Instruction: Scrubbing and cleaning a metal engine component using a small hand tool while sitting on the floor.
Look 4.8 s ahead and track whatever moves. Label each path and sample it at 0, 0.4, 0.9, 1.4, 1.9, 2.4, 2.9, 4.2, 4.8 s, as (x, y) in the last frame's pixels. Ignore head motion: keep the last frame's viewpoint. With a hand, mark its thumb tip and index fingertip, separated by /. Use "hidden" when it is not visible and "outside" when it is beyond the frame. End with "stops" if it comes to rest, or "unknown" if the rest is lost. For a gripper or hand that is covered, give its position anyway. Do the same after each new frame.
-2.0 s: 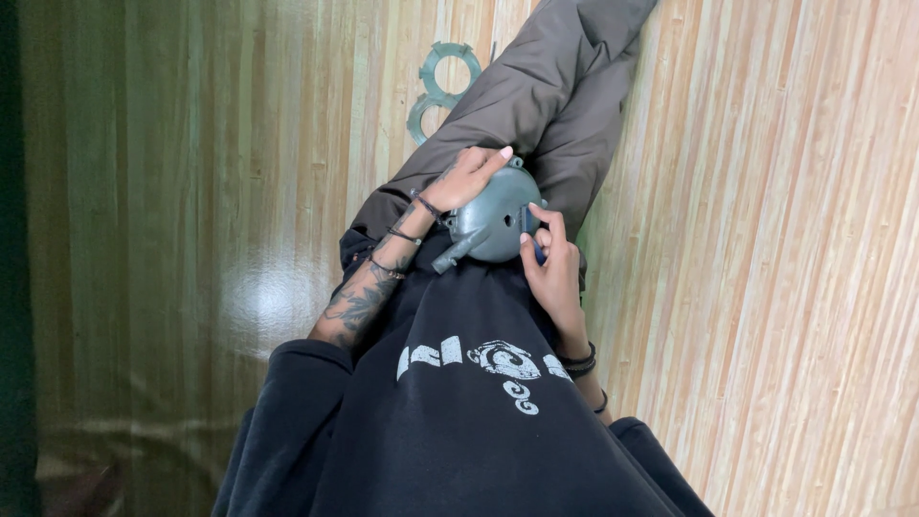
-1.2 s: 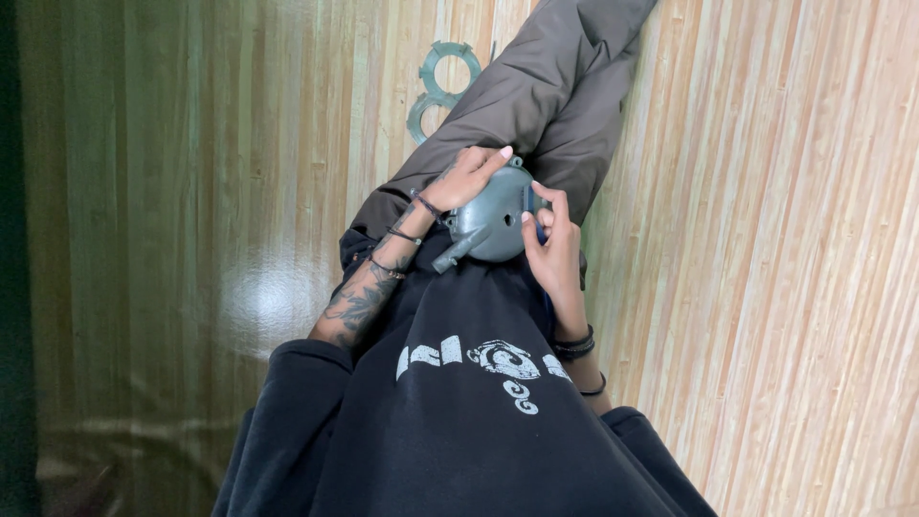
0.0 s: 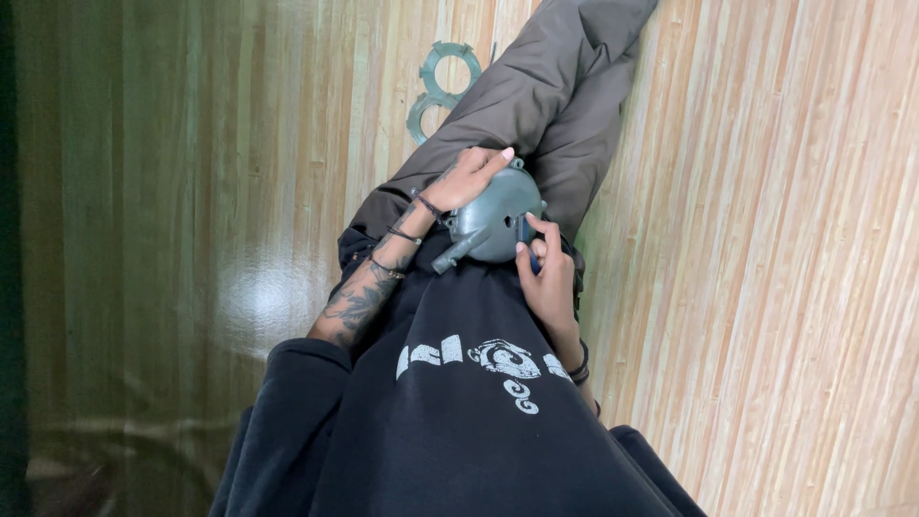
gray domed metal engine cover: (497, 215) (496, 215) (496, 217) (497, 213) (497, 215) (497, 216) (496, 216) (530, 236) (533, 229)
blue wire brush: (530, 253) (536, 229) (527, 228) (504, 250) (522, 226) (533, 221) (539, 233) (582, 242) (583, 232)
left hand: (507, 150)/(491, 185) (505, 149)/(489, 184) (504, 150)/(491, 183) (508, 150)/(487, 183) (509, 149)/(490, 182) (511, 147)/(487, 183) (511, 145)/(483, 182) (546, 173)/(551, 192) (546, 152)/(512, 197)
right hand: (529, 243)/(526, 221) (533, 218)/(531, 192) (523, 217)/(521, 193) (494, 238)/(489, 215) (517, 213)/(514, 188) (530, 210)/(530, 186) (535, 218)/(535, 194) (567, 228)/(567, 212) (566, 209)/(567, 196)

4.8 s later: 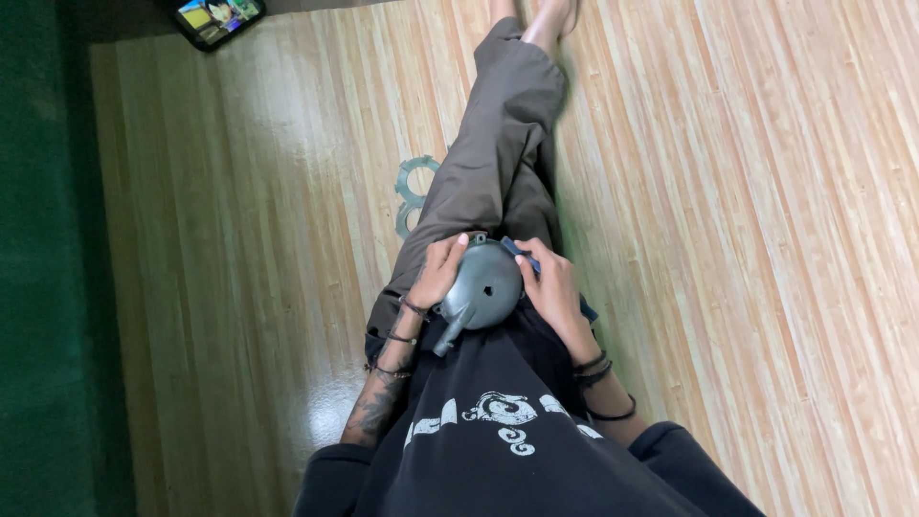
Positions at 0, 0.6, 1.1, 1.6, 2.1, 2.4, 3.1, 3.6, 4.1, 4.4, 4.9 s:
blue wire brush: (540, 271) (531, 269) (525, 268) (521, 268) (527, 279) (502, 310) (523, 282) (510, 295) (511, 286) (513, 286) (500, 306)
right hand: (518, 257)/(515, 246) (508, 254)/(505, 241) (498, 254)/(494, 245) (501, 256)/(497, 246) (508, 264)/(502, 252) (478, 303)/(474, 293) (503, 271)/(501, 259) (489, 285)/(484, 273) (490, 274)/(485, 263) (489, 274)/(486, 261) (474, 299)/(470, 287)

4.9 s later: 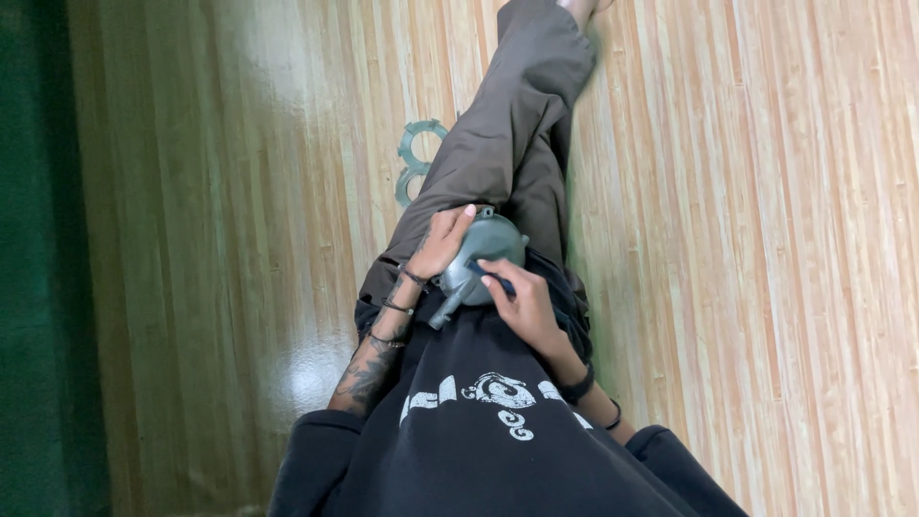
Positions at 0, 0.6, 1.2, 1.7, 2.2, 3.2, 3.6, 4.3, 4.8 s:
blue wire brush: (507, 287) (518, 276) (498, 291) (512, 280) (519, 271) (526, 268) (533, 260) (524, 271) (530, 281)
left hand: (467, 203)/(461, 238) (472, 205)/(465, 238) (486, 192)/(469, 238) (482, 203)/(463, 239) (477, 201)/(459, 238) (494, 194)/(469, 238) (494, 201)/(469, 240) (486, 204)/(466, 238) (495, 198)/(472, 240)
right hand: (480, 278)/(477, 265) (495, 260)/(492, 250) (477, 283)/(471, 270) (486, 267)/(483, 256) (492, 257)/(488, 246) (499, 252)/(493, 243) (512, 246)/(507, 233) (504, 254)/(495, 241) (514, 269)/(511, 257)

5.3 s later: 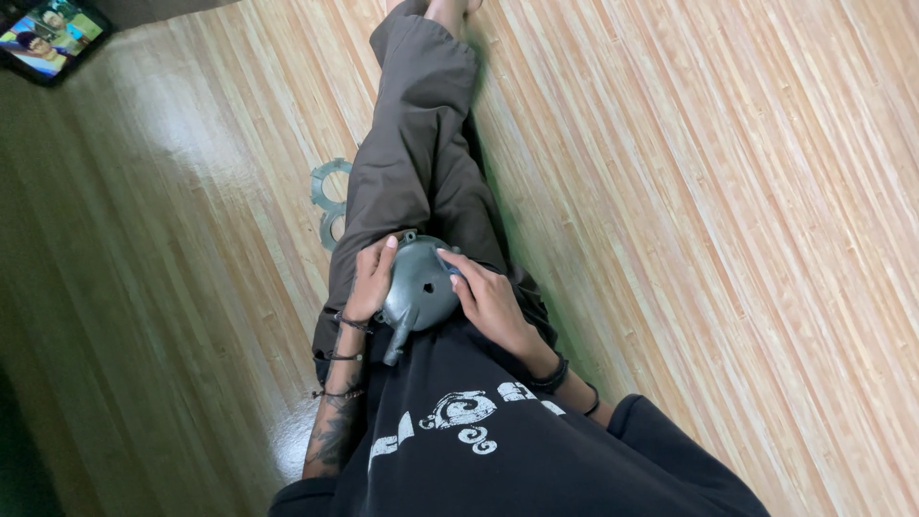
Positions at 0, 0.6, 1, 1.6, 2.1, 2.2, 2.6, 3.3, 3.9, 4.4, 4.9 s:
gray domed metal engine cover: (421, 284) (417, 284) (414, 287) (402, 301) (355, 270) (336, 251) (314, 201) (255, 197) (253, 196) (263, 198) (267, 207)
blue wire brush: (462, 279) (450, 266) (458, 292) (481, 252) (432, 248) (401, 226) (366, 181) (357, 174) (335, 192) (336, 185) (382, 170)
flat green metal ring: (333, 230) (333, 230) (333, 230) (333, 230) (333, 230) (333, 230) (333, 230) (333, 230) (334, 221) (333, 220) (351, 194)
left hand: (398, 221)/(390, 270) (388, 229)/(381, 270) (388, 232)/(385, 274) (375, 262)/(397, 248) (292, 247)/(314, 237) (279, 236)/(296, 224) (273, 190)/(283, 194) (204, 211)/(233, 194) (196, 203)/(225, 222) (205, 202)/(230, 225) (209, 204)/(222, 232)
right hand: (456, 272)/(437, 251) (441, 262)/(426, 240) (452, 286)/(438, 260) (474, 253)/(475, 226) (402, 248)/(402, 236) (367, 225)/(376, 216) (340, 188)/(348, 168) (339, 185)/(342, 182) (332, 202)/(329, 187) (328, 200)/(327, 185) (361, 165)/(361, 167)

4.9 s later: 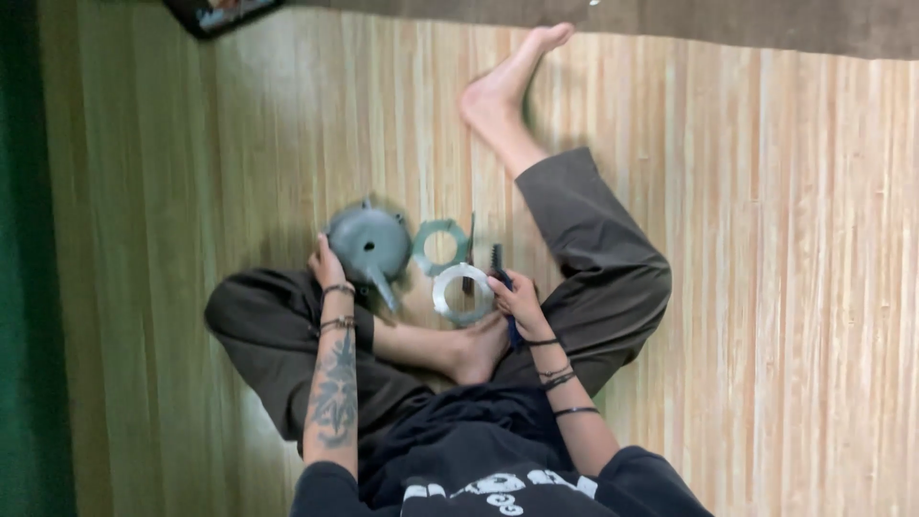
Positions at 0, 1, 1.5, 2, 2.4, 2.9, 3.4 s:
gray domed metal engine cover: (369, 246) (387, 246) (390, 255) (401, 265) (394, 273) (505, 476) (505, 476)
blue wire brush: (505, 292) (508, 295) (504, 305) (528, 341) (573, 375) (585, 475) outside
flat green metal ring: (462, 293) (465, 291) (464, 297) (500, 305) (544, 351) (539, 481) outside
left hand: (321, 229)/(316, 248) (390, 236)/(342, 235) (395, 242)/(348, 240) (402, 249)/(360, 253) (408, 248)/(375, 232) outside/(613, 495) outside
right hand: (488, 278)/(485, 277) (494, 281)/(493, 284) (490, 287)/(493, 294) (527, 308)/(534, 329) (580, 347)/(565, 359) (586, 449)/(580, 449) outside

